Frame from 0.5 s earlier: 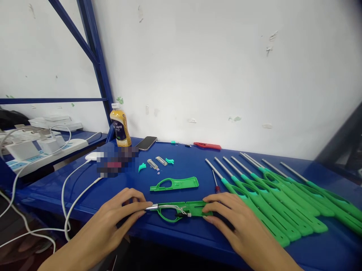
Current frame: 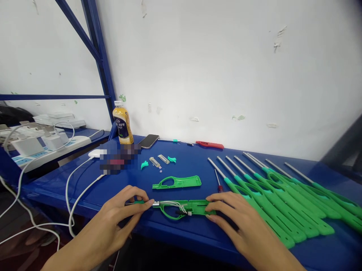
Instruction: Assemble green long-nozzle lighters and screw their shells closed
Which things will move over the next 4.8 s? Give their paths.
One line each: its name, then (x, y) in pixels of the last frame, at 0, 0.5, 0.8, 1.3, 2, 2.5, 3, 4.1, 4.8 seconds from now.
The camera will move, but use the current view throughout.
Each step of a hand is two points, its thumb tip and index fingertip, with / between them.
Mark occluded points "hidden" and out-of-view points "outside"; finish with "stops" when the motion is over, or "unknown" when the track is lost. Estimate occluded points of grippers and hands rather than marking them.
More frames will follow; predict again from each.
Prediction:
open green lighter with metal nozzle and wires: (173, 205) (173, 206) (174, 206) (185, 205) (186, 205) (186, 205) (187, 205) (189, 207) (191, 207)
small teal plastic trigger: (144, 164) (144, 164) (144, 164) (144, 164) (144, 164) (145, 163) (181, 203) (195, 209) (197, 208)
left hand: (140, 206)/(160, 203) (140, 207)/(161, 207) (140, 209)/(162, 206) (148, 203)/(174, 204) (152, 207)/(166, 208) (151, 162)/(147, 159) (170, 198)/(177, 198) (187, 203)/(189, 207) (179, 200)/(194, 204)
right hand: (212, 215)/(205, 215) (211, 214)/(204, 213) (210, 216)/(204, 212) (204, 216)/(199, 211) (207, 211)/(201, 213) (207, 210)/(201, 213) (208, 210)/(202, 213) (207, 213)/(205, 218) (209, 210)/(204, 215)

